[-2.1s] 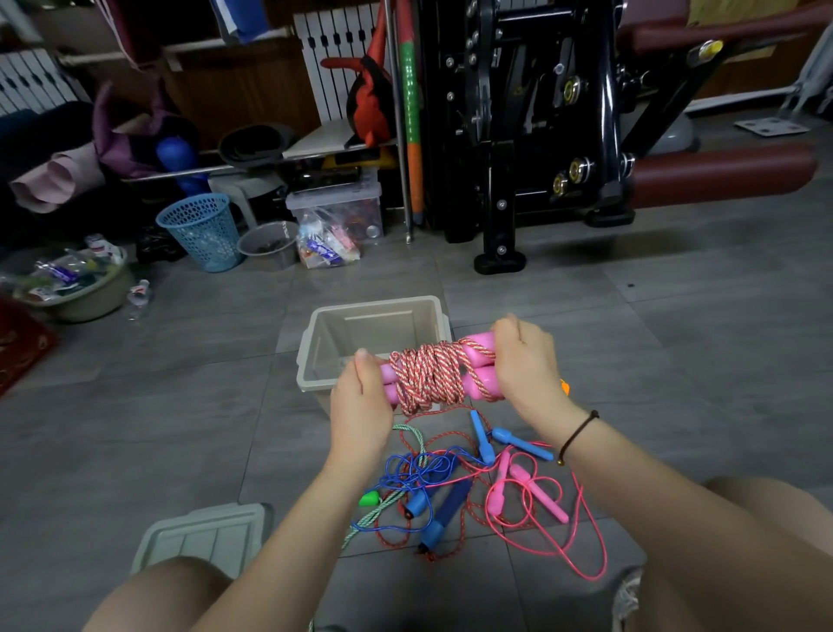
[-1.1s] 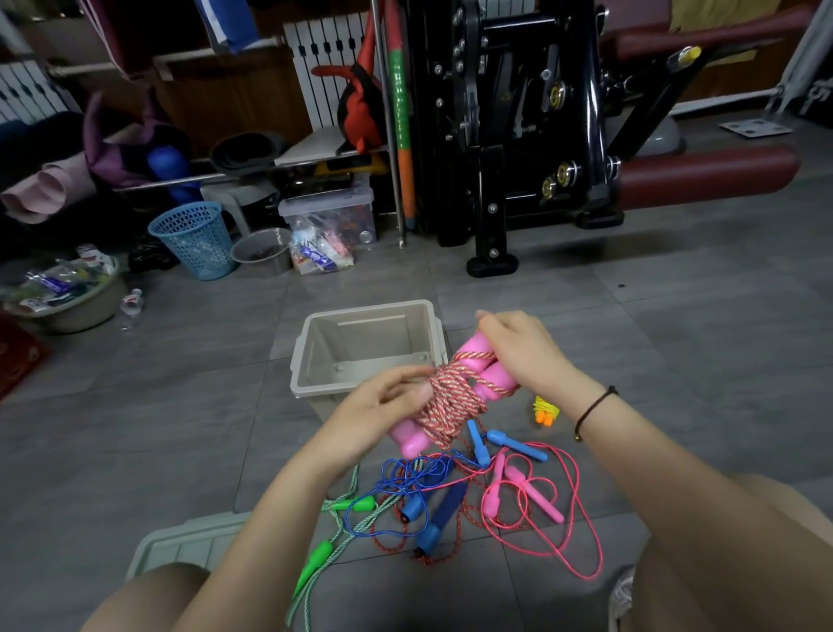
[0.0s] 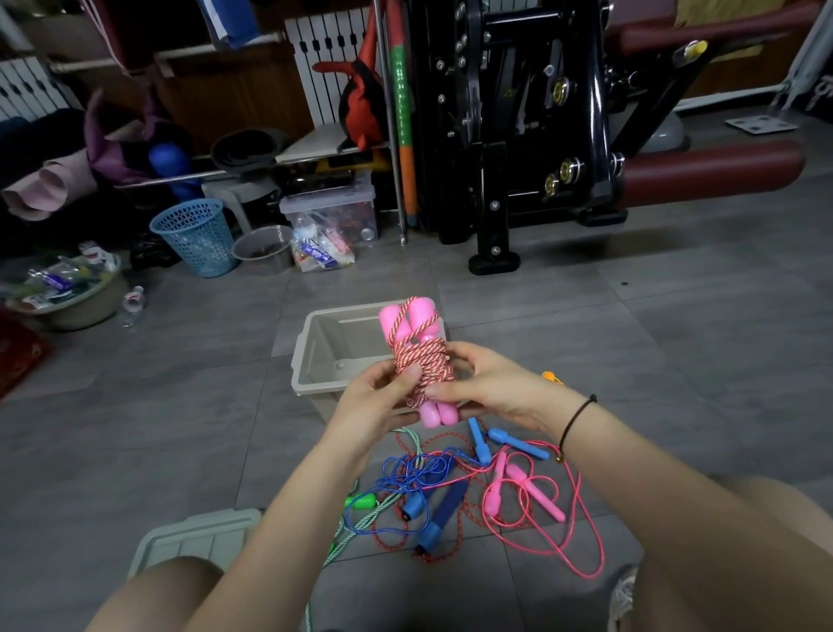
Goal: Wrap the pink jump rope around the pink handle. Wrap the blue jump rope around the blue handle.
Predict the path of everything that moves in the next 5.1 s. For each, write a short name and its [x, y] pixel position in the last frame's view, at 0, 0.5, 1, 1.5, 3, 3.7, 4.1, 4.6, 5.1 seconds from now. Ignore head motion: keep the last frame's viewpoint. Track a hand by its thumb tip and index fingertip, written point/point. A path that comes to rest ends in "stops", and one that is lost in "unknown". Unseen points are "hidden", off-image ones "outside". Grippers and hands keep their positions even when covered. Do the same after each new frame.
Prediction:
pink-handled jump rope with striped cord: [420, 360] [541, 402] [605, 381] [587, 404] [578, 403] stops
blue jump rope with light blue handles: [483, 447] [483, 447] [483, 447] [483, 447] [481, 446] [453, 280] [422, 323] [428, 320] [420, 361]
left hand: [418, 369]/[420, 364] [451, 402]/[451, 381] [493, 425]/[496, 404] [480, 457]/[485, 443] [478, 445]/[474, 436] [450, 254]/[458, 251] [440, 285]/[435, 276] [442, 285]/[434, 266] [434, 278]/[459, 293]
right hand: [425, 392]/[421, 356] [536, 421]/[536, 412] [607, 400]/[603, 396] [587, 420]/[585, 417] [522, 450]/[519, 455] [476, 290]/[489, 269] [428, 351]/[441, 322] [416, 354]/[411, 339] [407, 385]/[409, 396]

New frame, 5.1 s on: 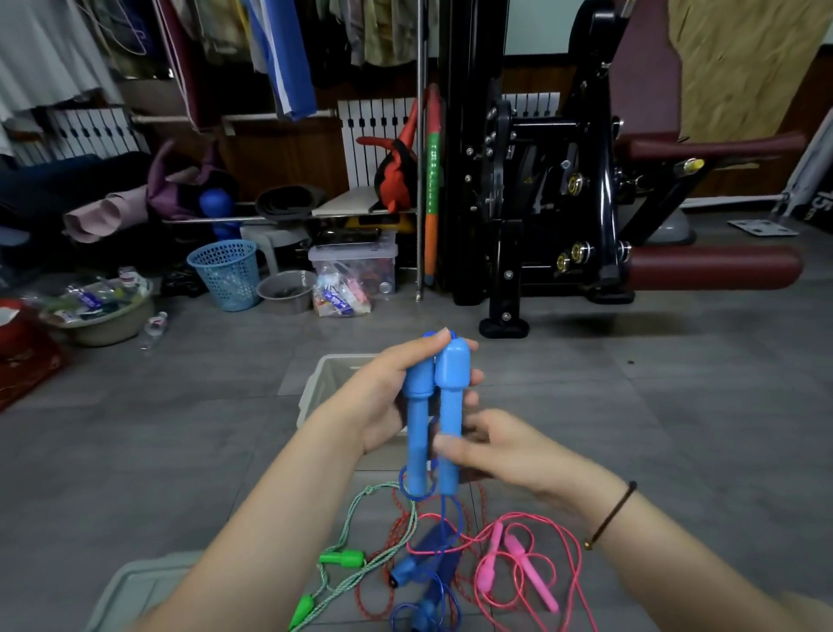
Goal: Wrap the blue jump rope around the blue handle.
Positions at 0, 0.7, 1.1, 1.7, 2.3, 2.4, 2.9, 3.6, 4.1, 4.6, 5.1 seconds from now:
blue jump rope with light blue handles: [435, 409] [403, 446] [393, 395] [310, 388] [416, 443] [417, 447] [336, 460] [190, 454] [325, 424] [417, 408] [439, 431]
left hand: [457, 336]/[476, 352] [435, 379]/[451, 387] [412, 334]/[418, 324] [327, 385]/[327, 377] [433, 384]/[432, 333] [446, 392]/[440, 336] [396, 402]/[390, 405] [226, 370]/[220, 383] [342, 349]/[355, 329] [407, 333]/[423, 334] [438, 334]/[455, 378]
right hand: [422, 429]/[420, 442] [484, 386]/[472, 382] [455, 364]/[450, 352] [555, 349]/[551, 342] [433, 360]/[419, 337] [431, 354]/[417, 332] [500, 380]/[488, 385] [537, 370]/[530, 372] [481, 371]/[466, 394] [401, 410]/[394, 398] [417, 432]/[406, 431]

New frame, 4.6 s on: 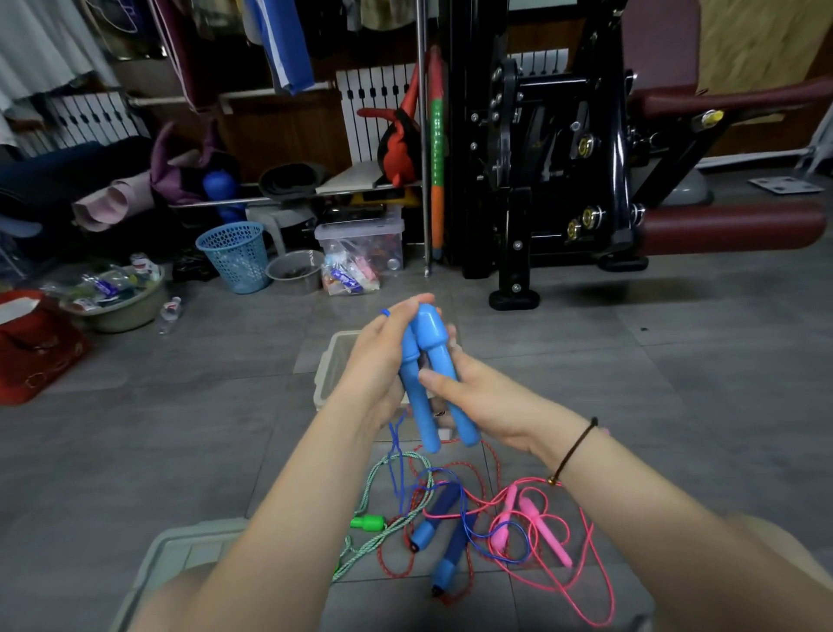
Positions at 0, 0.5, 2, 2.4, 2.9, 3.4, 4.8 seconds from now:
blue jump rope with light blue handles: [431, 375] [453, 396] [449, 363] [441, 374] [454, 502] [478, 414] [413, 352]
left hand: [419, 300]/[435, 302] [449, 300]/[468, 345] [461, 392]/[466, 404] [450, 392]/[448, 407] [434, 521]/[412, 524] [465, 457]/[462, 467] [419, 371]/[424, 386]
right hand: [416, 377]/[408, 366] [432, 397]/[421, 397] [549, 311]/[531, 317] [444, 420]/[443, 425] [449, 455]/[486, 447] unknown

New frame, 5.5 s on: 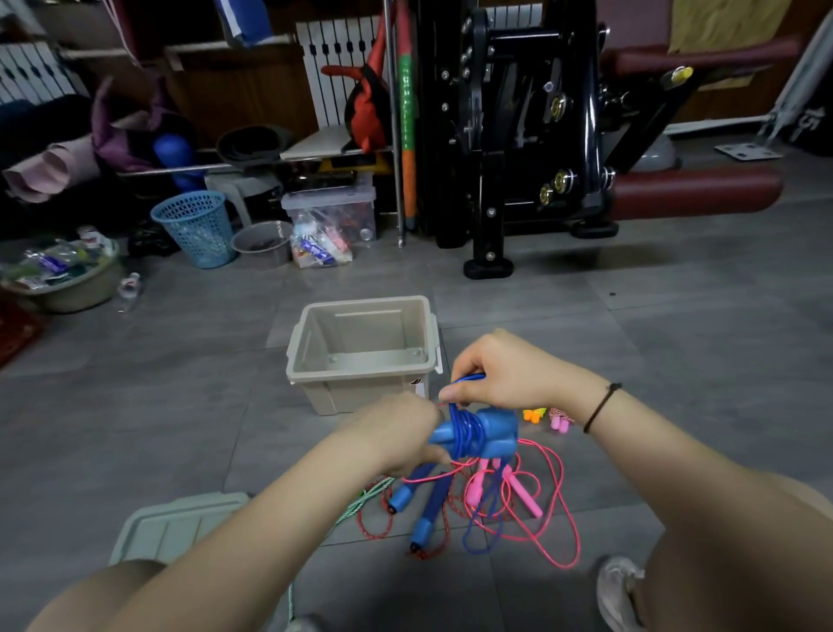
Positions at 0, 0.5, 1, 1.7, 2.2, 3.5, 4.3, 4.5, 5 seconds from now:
blue jump rope with light blue handles: [465, 434] [477, 388] [422, 331] [480, 413] [474, 436] [461, 364] [414, 315] [393, 323] [468, 401]
left hand: [452, 447]/[424, 430] [468, 424]/[458, 431] [430, 360]/[439, 369] [463, 443]/[454, 423] [461, 470]/[441, 433] [419, 310]/[400, 345] [355, 286]/[356, 316] [357, 290]/[343, 305] [440, 334]/[422, 357]
right hand: [434, 391]/[455, 403] [479, 362]/[504, 367] [464, 374]/[480, 388] [452, 376]/[471, 382] [438, 391]/[453, 398] [456, 334]/[459, 362] [417, 356]/[408, 396] [408, 376]/[408, 400] [437, 338]/[451, 354]

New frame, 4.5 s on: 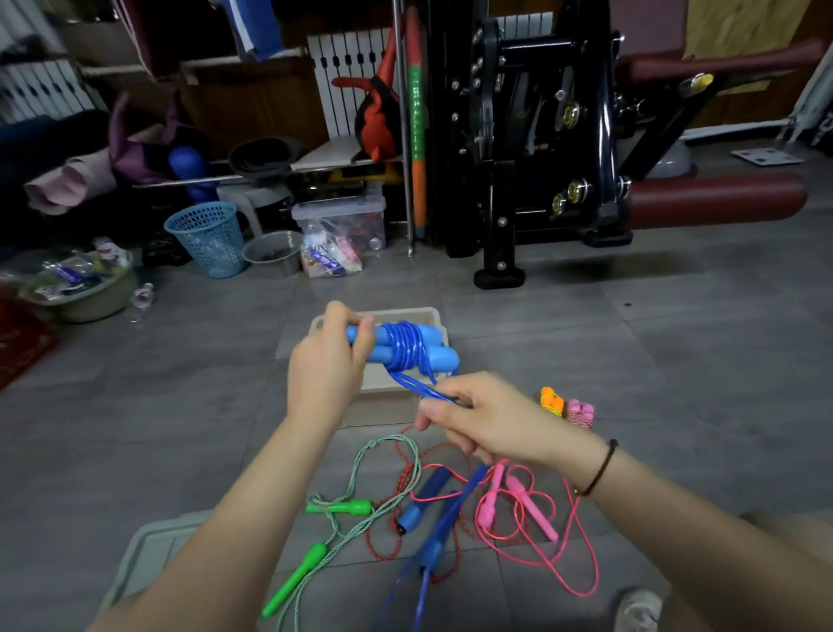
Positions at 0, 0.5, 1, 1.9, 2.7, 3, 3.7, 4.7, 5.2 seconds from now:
blue jump rope with light blue handles: [402, 347] [482, 433] [465, 349] [489, 392] [449, 385] [475, 402] [434, 373] [469, 400] [467, 403]
left hand: [365, 312]/[351, 326] [452, 362]/[433, 385] [387, 303]/[409, 340] [435, 317]/[426, 357] [425, 329]/[411, 339] [432, 327]/[437, 372] [390, 319]/[383, 338] [465, 346]/[460, 327] [434, 337]/[456, 315]
right hand: [418, 405]/[419, 430] [448, 363]/[463, 381] [483, 346]/[491, 357] [486, 325]/[502, 358] [442, 362]/[459, 370] [467, 340]/[489, 357] [421, 430]/[454, 420] [460, 337]/[458, 332] [444, 316]/[472, 350]

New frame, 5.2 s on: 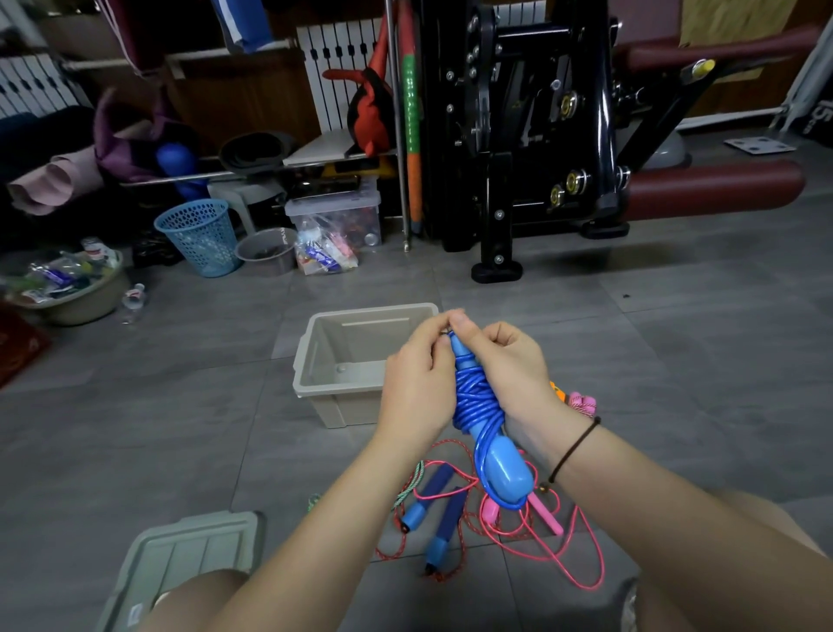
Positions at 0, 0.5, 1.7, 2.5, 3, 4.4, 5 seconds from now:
blue jump rope with light blue handles: [476, 403] [479, 387] [477, 362] [456, 345] [486, 374] [434, 366] [492, 337]
left hand: [440, 335]/[463, 312] [450, 318]/[462, 311] [443, 342]/[438, 377] [390, 325]/[401, 347] [467, 355]/[474, 331] [416, 302]/[410, 320] [423, 330]/[446, 346]
right hand: [451, 313]/[480, 348] [474, 315]/[486, 303] [524, 311]/[517, 349] [511, 294]/[498, 310] [504, 308]/[499, 320] [477, 415]/[453, 386] [529, 300]/[517, 294]

